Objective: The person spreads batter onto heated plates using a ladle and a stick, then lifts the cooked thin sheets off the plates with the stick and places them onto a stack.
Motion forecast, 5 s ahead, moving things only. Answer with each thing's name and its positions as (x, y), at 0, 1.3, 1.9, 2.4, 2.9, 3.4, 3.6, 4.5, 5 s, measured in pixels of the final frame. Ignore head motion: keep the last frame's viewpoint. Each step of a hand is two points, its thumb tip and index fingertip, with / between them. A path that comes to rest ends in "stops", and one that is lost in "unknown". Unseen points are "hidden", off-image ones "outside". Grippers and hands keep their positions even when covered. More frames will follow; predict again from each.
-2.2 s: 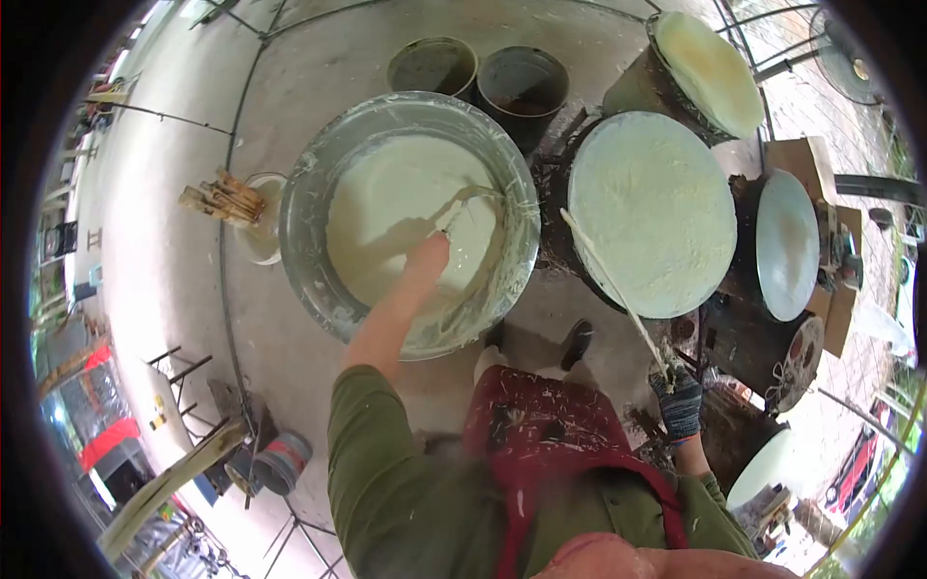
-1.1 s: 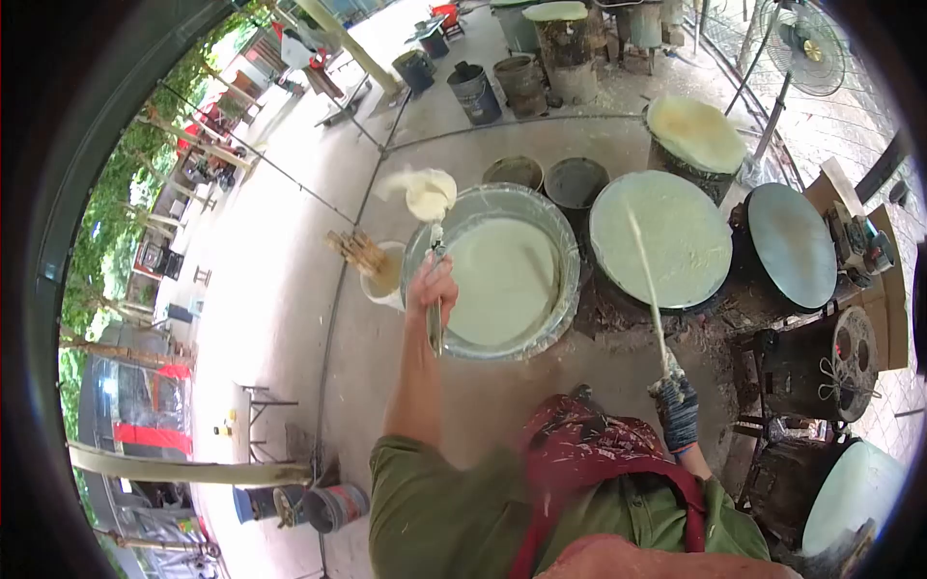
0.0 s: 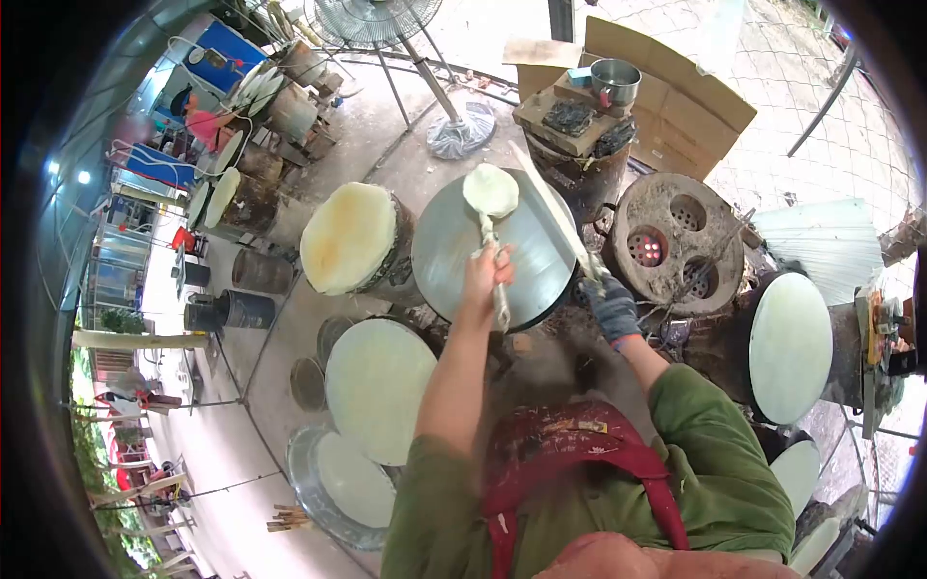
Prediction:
metal ladle: (488, 232) (368, 343) (390, 341) (400, 347) (411, 291) (476, 350) (392, 340) (415, 380) (438, 356)
long flat spreading stick: (555, 210) (529, 201) (475, 235) (497, 226) (470, 220) (529, 249) (449, 315) (508, 311) (546, 257)
left hand: (493, 244)/(508, 251) (393, 367)/(399, 366) (419, 359)/(422, 366) (423, 368)/(427, 373) (422, 320)/(416, 326) (471, 385)/(466, 387) (413, 388)/(413, 385) (439, 412)/(447, 410) (463, 389)/(471, 390)
right hand: (589, 286)/(594, 278) (555, 238)/(551, 241) (536, 241)/(530, 241) (533, 219)/(524, 214) (535, 216)/(529, 216) (572, 300)/(560, 299) (480, 336)/(476, 338) (555, 335)/(559, 328) (582, 282)/(589, 285)

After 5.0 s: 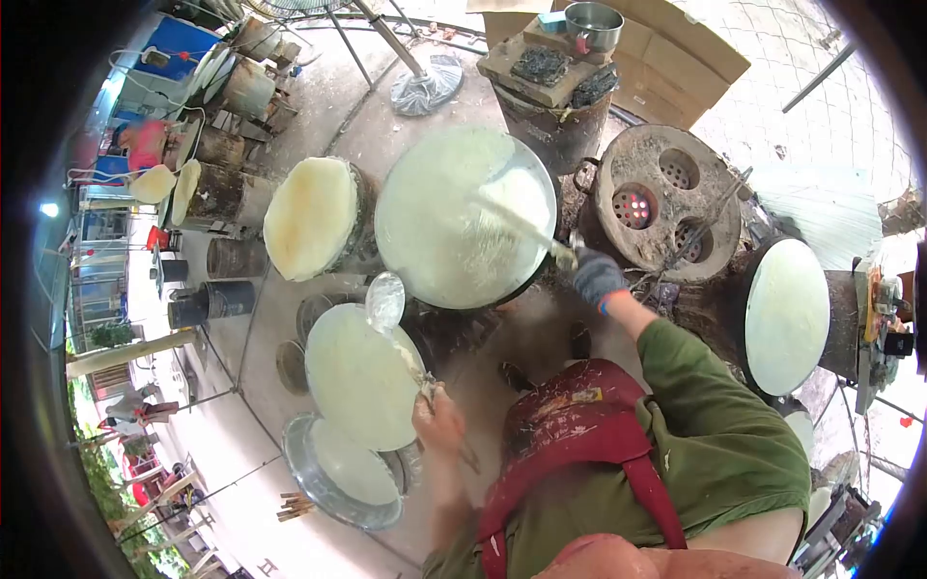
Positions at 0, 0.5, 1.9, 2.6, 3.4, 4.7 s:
metal ladle: (407, 356) (415, 348) (406, 312) (528, 435) (797, 495) (805, 516)
long flat spreading stick: (521, 226) (534, 201) (509, 213) (649, 389) (742, 519) (799, 499)
thin round cooked sheet: (800, 431) (800, 431) (800, 431) (800, 431) (800, 431) (766, 462)
left hand: (438, 390)/(446, 388) (449, 385)/(454, 385) (409, 349)/(430, 345) (494, 450)/(511, 465) (789, 495)/(782, 512) (797, 520)/(791, 533)
right hand: (564, 253)/(571, 255) (553, 247)/(556, 240) (554, 271)/(551, 264) (627, 454)/(639, 441) (709, 537)/(711, 538) (769, 511)/(772, 513)

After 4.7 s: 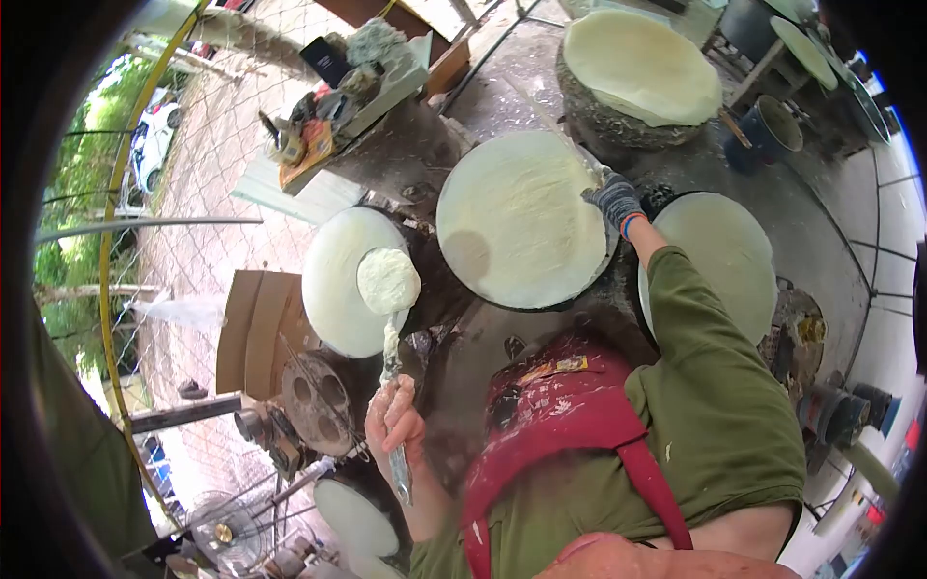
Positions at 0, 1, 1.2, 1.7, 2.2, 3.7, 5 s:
metal ladle: (391, 342) (359, 272) (379, 250) (427, 216) (528, 176) (387, 263) (433, 284)
long flat spreading stick: (558, 130) outside outside (559, 74) (616, 70) (565, 190) (524, 239)
thin round cooked sheet: (524, 220) (645, 45) outside (640, 57) (645, 65) stops
left hand: (379, 388)/(403, 382) (345, 310)/(364, 306) (364, 292)/(386, 287) (410, 265)/(438, 262) (521, 210)/(534, 222) (407, 298)/(408, 301) (435, 323)/(427, 324)
right hand: (583, 193)/(598, 170) outside outside (638, 87)/(628, 73) (666, 142)/(670, 121) (589, 234)/(587, 232) (580, 251)/(576, 245)

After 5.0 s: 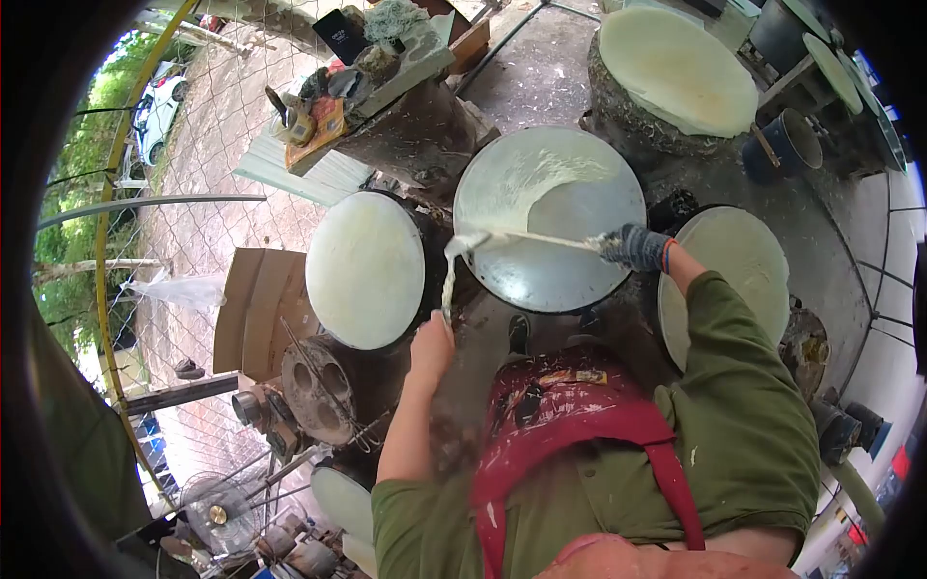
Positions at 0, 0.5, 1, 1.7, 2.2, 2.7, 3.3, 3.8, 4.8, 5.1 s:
metal ladle: (449, 282) (408, 316) (379, 355) (439, 370) (440, 371) (456, 366) (460, 314) (509, 250) (457, 366) (420, 446)
long flat spreading stick: (547, 240) (478, 270) (536, 274) (597, 249) (581, 140) (598, 245) (596, 256) (618, 292) (540, 296) (523, 399)
left hand: (449, 323)/(441, 323) (418, 367)/(420, 360) (398, 394)/(400, 393) (463, 404)/(469, 405) (466, 410)/(472, 410) (479, 403)/(486, 405) (478, 342)/(483, 349) (512, 268)/(515, 275) (449, 408)/(469, 401) (426, 470)/(440, 466)
right hand: (605, 259)/(600, 251) (494, 311)/(485, 314) (531, 329)/(535, 319) (620, 307)/(626, 298) (634, 181)/(641, 174) (629, 310)/(625, 301) (632, 295)/(626, 298) (604, 334)/(608, 322) (609, 329)/(610, 327) (587, 410)/(581, 388)

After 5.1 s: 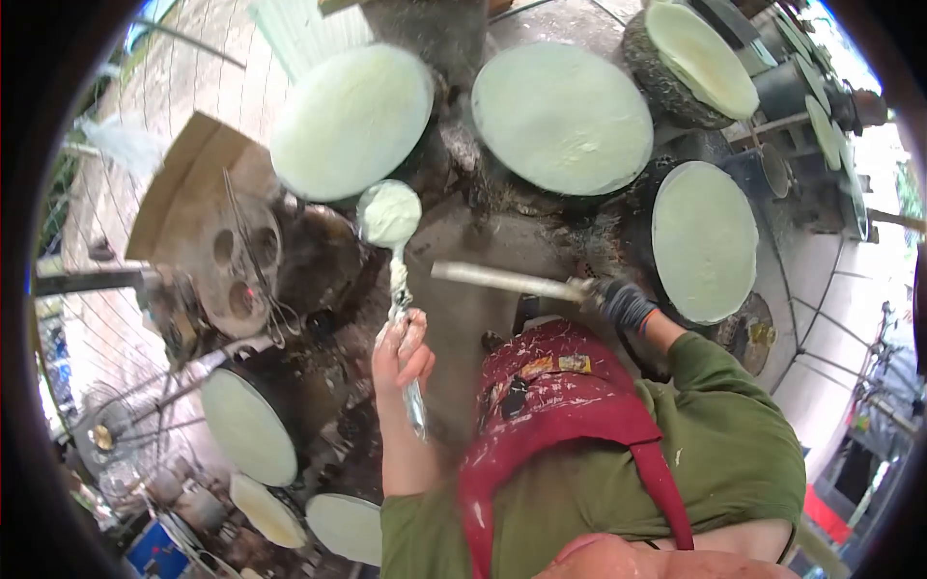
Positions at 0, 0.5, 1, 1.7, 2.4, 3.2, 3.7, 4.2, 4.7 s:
metal ladle: (398, 278) (385, 387) (402, 396) (414, 423) (411, 462) (386, 477) (472, 406) (638, 365) (620, 354)
long flat spreading stick: (507, 281) (492, 260) (503, 255) (644, 148) (692, 90) (634, 142) (725, 288) (772, 235) (758, 205)
round metal griddle plate: (561, 119) (561, 119) (561, 119) (561, 119) (587, 56) (571, 115) stops
small wooden-handled plate lifter: hidden hidden hidden (586, 239) (651, 179) (582, 232) hidden hidden hidden
left hand: (396, 322)/(420, 314) (394, 422)/(409, 412) (414, 429)/(424, 421) (427, 463)/(439, 451) (429, 487)/(439, 477) (399, 507)/(409, 498) (453, 453)/(473, 452) (617, 426)/(631, 414) (603, 412)/(625, 402)
right hand: (583, 300)/(576, 277) (518, 238)/(519, 235) (526, 230)/(527, 227) (586, 206)/(585, 202) (647, 132)/(642, 127) (575, 193)/(580, 190) (690, 337)/(688, 332) (760, 293)/(766, 287) (752, 261)/(757, 253)

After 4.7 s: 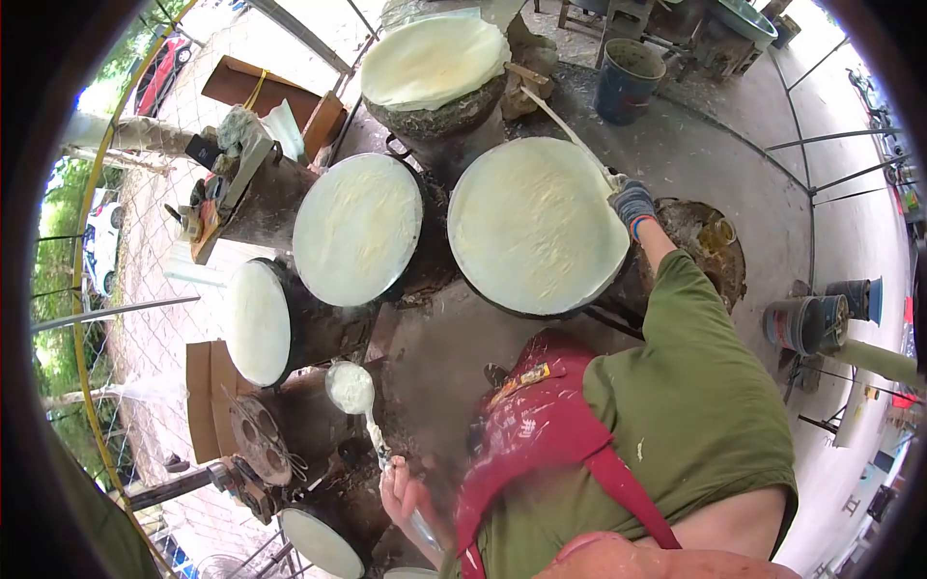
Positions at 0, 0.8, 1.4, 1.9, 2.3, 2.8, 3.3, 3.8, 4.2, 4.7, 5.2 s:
metal ladle: (375, 431) (334, 431) (360, 456) (378, 515) outside outside (591, 577) outside outside (551, 468) (590, 205)
long flat spreading stick: (569, 135) outside (346, 121) (385, 106) (376, 470) (517, 567) (582, 551) outside (499, 532) (688, 298) (625, 195)
thin round cooked sheet: (537, 226) (498, 81) (416, 54) (431, 65) stops
left hand: (383, 475)/(395, 464) (345, 464)/(356, 454) (376, 478)/(382, 465) (406, 534)/(403, 526) outside outside (602, 574)/(606, 571) outside outside (540, 498)/(563, 499) (599, 220)/(603, 226)
right hand: (610, 194)/(613, 179) outside (400, 86)/(395, 85) (403, 106)/(401, 91) (429, 445)/(414, 440) (533, 560)/(517, 558) (602, 532)/(591, 529) (606, 563)/(594, 563) (570, 516)/(551, 509) (709, 366)/(706, 355) (655, 271)/(657, 263)

